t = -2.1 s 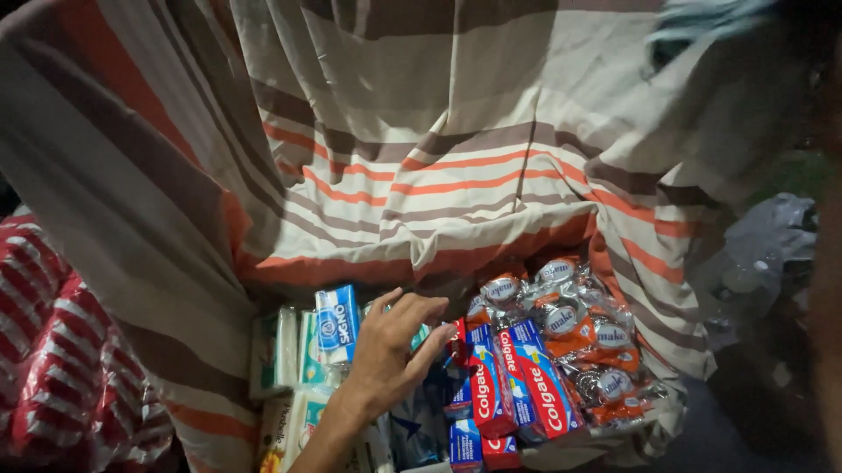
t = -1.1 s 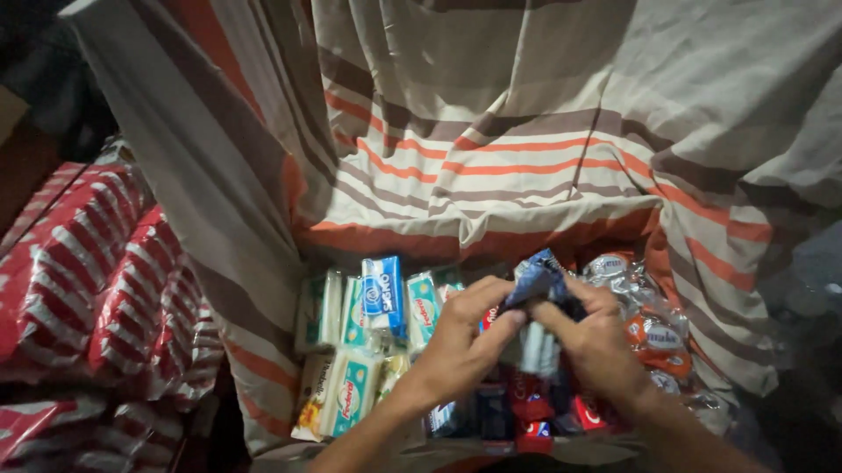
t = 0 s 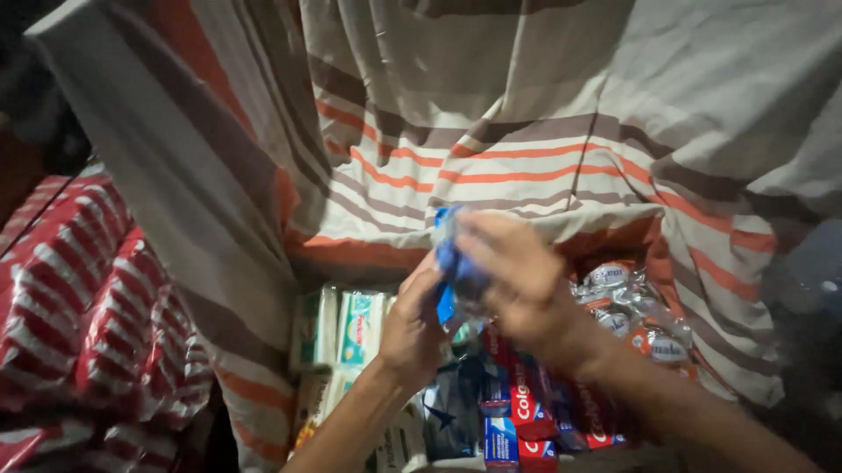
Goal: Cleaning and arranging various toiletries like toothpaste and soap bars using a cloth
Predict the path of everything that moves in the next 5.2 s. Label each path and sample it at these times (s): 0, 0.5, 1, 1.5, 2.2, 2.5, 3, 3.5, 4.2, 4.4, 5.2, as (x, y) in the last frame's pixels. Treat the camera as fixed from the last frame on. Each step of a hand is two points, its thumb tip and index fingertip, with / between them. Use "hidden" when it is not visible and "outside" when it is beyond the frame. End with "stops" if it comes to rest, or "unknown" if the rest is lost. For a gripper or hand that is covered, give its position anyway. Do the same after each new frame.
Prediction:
blue plaid cloth: (463, 260) (471, 265) (470, 240) (517, 195) (491, 237) (470, 304) (476, 264) (485, 277) (460, 269) (460, 243) (464, 230)
blue Signo soap pack: (445, 263) (449, 258) (461, 286) (470, 277) (456, 273) (446, 259) (442, 251) (442, 246) (430, 244) (433, 240) (446, 278)
left hand: (444, 265)/(459, 234) (455, 257)/(476, 226) (445, 248)/(468, 232) (463, 260)/(457, 233) (447, 255)/(443, 227) (433, 248)/(437, 231) (440, 240)/(431, 233) (422, 238)/(425, 241) (427, 237)/(422, 233) (402, 238)/(416, 228) (417, 244)/(446, 229)
right hand: (477, 281)/(460, 240) (494, 269)/(470, 238) (477, 267)/(466, 247) (540, 214)/(512, 193) (519, 258)/(499, 245) (487, 325)/(472, 315) (490, 289)/(468, 286) (473, 306)/(463, 308) (477, 304)/(462, 296) (473, 282)/(457, 262) (476, 250)/(452, 236)

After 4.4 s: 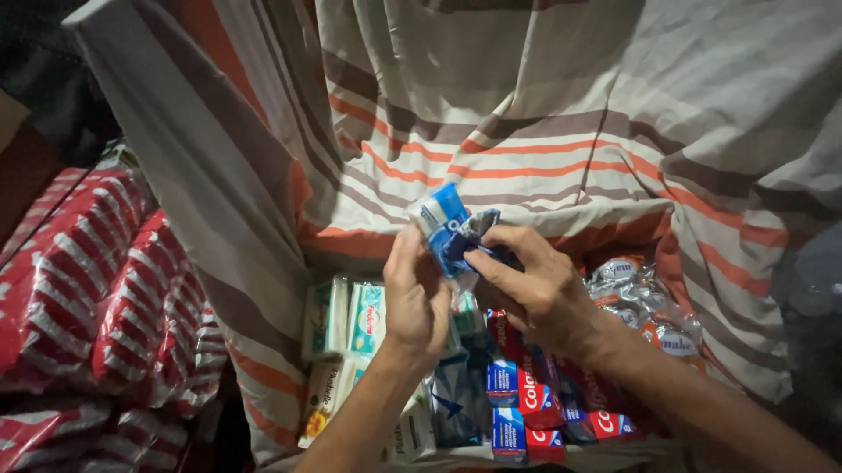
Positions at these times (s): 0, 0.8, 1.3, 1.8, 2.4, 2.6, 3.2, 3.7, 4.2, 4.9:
blue plaid cloth: (471, 238) (476, 224) (484, 217) (479, 227) (481, 236) (454, 224) (467, 199) (487, 204) (480, 269) (454, 255)
blue Signo soap pack: (445, 234) (458, 270) (462, 272) (466, 269) (452, 250) (445, 241) (469, 256) (471, 257) (437, 235) (442, 232)
left hand: (413, 232)/(427, 223) (429, 238)/(457, 224) (455, 244)/(469, 227) (451, 235)/(469, 228) (427, 208)/(461, 231) (430, 211)/(452, 205) (458, 215)/(473, 197) (450, 218)/(447, 190) (388, 208)/(456, 203) (405, 210)/(462, 206)
right hand: (484, 276)/(468, 257) (487, 244)/(463, 230) (497, 222)/(480, 199) (497, 249)/(484, 219) (501, 262)/(484, 246) (459, 271)/(442, 245) (499, 206)/(468, 195) (501, 234)/(474, 216) (492, 311)/(482, 297) (474, 295)/(445, 291)

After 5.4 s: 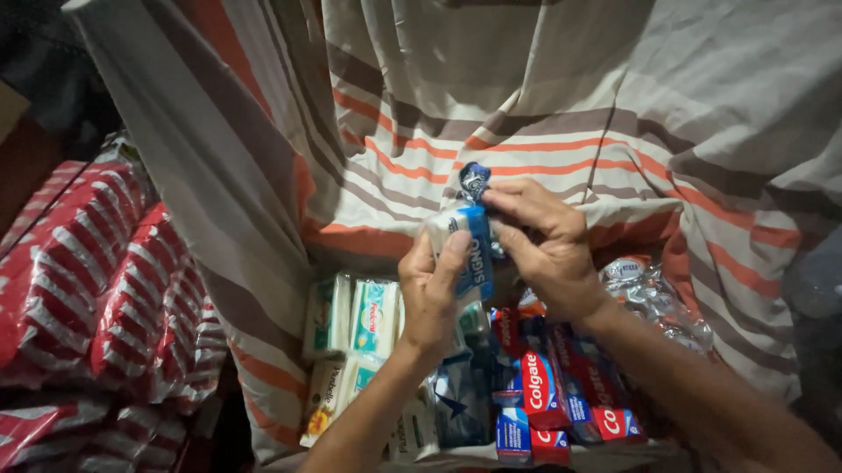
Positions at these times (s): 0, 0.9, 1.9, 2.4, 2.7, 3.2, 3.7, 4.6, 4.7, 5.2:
blue plaid cloth: (478, 191) (469, 185) (475, 181) (479, 199) (510, 167) (506, 146) (518, 144) (471, 196) (471, 195) (496, 199)
blue Signo soap pack: (467, 254) (461, 242) (462, 165) (458, 171) (463, 177) (475, 178) (483, 178) (445, 166) (445, 164) (455, 165)
left hand: (469, 230)/(476, 235) (444, 202)/(464, 226) (449, 117)/(469, 139) (457, 138)/(465, 158) (457, 136)/(469, 159) (477, 146)/(490, 167) (474, 149)/(487, 167) (424, 146)/(453, 144) (423, 145)/(452, 143) (432, 140)/(451, 139)
right hand: (492, 223)/(474, 198) (498, 220)/(476, 184) (485, 212)/(470, 201) (485, 213)/(470, 209) (521, 179)/(512, 166) (509, 181)/(498, 165) (541, 164)/(524, 141) (458, 228)/(460, 226) (464, 218)/(462, 221) (483, 202)/(470, 182)

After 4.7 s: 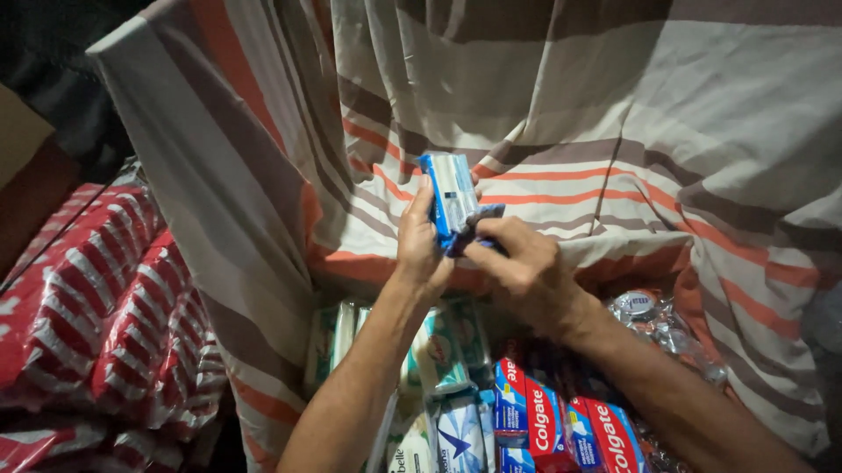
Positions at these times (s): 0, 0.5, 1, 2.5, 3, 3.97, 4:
blue plaid cloth: (475, 229) (501, 232) (522, 166) (487, 223) (480, 218) (517, 162) (505, 157)
blue Signo soap pack: (450, 196) (460, 197) (493, 210) (456, 195) (453, 190) (495, 204) (496, 207)
left hand: (429, 177)/(457, 174) (438, 173)/(456, 171) (484, 185)/(492, 169) (436, 181)/(438, 182) (434, 174)/(436, 178) (495, 196)/(477, 176) (497, 197)/(479, 177)
right hand: (469, 252)/(466, 254) (488, 235)/(474, 214) (532, 186)/(514, 150) (494, 255)/(487, 252) (474, 248)/(473, 249) (524, 188)/(505, 177) (523, 187)/(502, 175)

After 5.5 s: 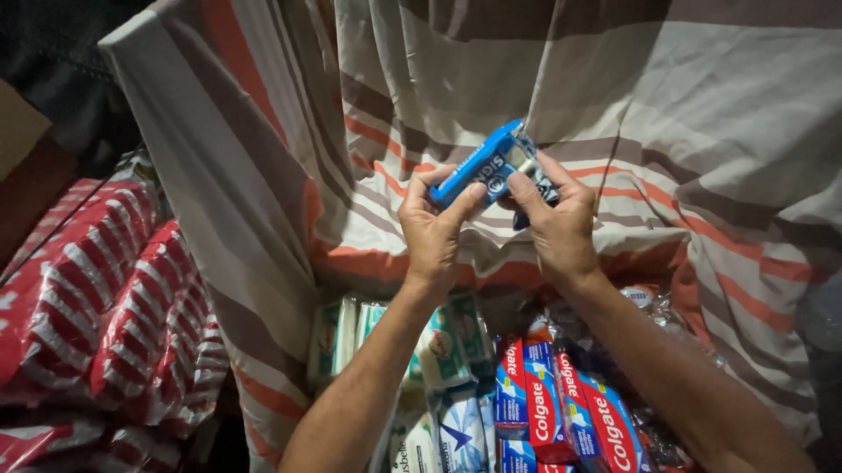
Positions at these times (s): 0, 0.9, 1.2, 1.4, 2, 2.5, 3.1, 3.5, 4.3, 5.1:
blue plaid cloth: (533, 194) (503, 211) (503, 212) (503, 211) (501, 213) (498, 216) (497, 217) (499, 214) (501, 210) (537, 206)
blue Signo soap pack: (483, 167) (370, 158) (357, 169) (358, 165) (360, 162) (363, 168) (358, 164) (350, 170) stops
teal and white soap pack: (441, 344) (441, 344) (441, 344) (441, 344) (441, 344) (441, 344) (441, 344) (441, 344) (475, 337) (494, 194)
left hand: (478, 185)/(450, 165) (359, 165)/(349, 159) (344, 175)/(339, 167) (360, 178)/(345, 171) (365, 181)/(364, 181) (370, 167)/(349, 175) (355, 173)/(350, 174) (434, 225)/(432, 203) (494, 389)/(465, 289) (487, 188)/(488, 206)
right hand: (508, 169)/(514, 151) (500, 206)/(491, 198) (502, 205)/(492, 201) (502, 207)/(491, 202) (503, 210)/(490, 203) (499, 210)/(489, 207) (499, 213)/(488, 208) (503, 209)/(493, 206) (514, 211)/(500, 196) (510, 193)/(508, 174)

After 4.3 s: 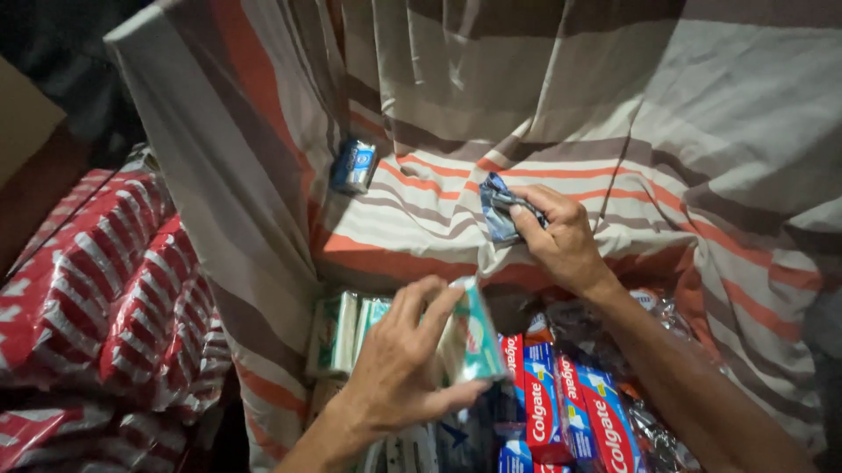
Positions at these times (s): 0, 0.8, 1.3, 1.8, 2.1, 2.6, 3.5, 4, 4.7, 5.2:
blue plaid cloth: (501, 208) (537, 205) (484, 176) (479, 145) (469, 199) (458, 195) (474, 214) (495, 217) (459, 221) (466, 234)
teal and white soap pack: (470, 334) (494, 191) (471, 186) (469, 186) (471, 183) (463, 179) (451, 186) (455, 192) (441, 185) (446, 189)
left hand: (487, 386)/(461, 286) (488, 184)/(488, 203) (458, 157)/(478, 166) (449, 160)/(477, 173) (445, 163)/(470, 179) (435, 165)/(471, 185) (429, 156)/(464, 176) (440, 165)/(454, 163) (424, 168)/(435, 173) (430, 168)/(443, 173)
right hand: (513, 209)/(501, 193) (510, 190)/(509, 171) (487, 174)/(488, 174) (488, 163)/(488, 158) (469, 228)/(469, 221) (473, 221)/(456, 202) (485, 227)/(469, 221) (483, 209)/(466, 197) (473, 239)/(465, 233) (469, 240)/(476, 243)

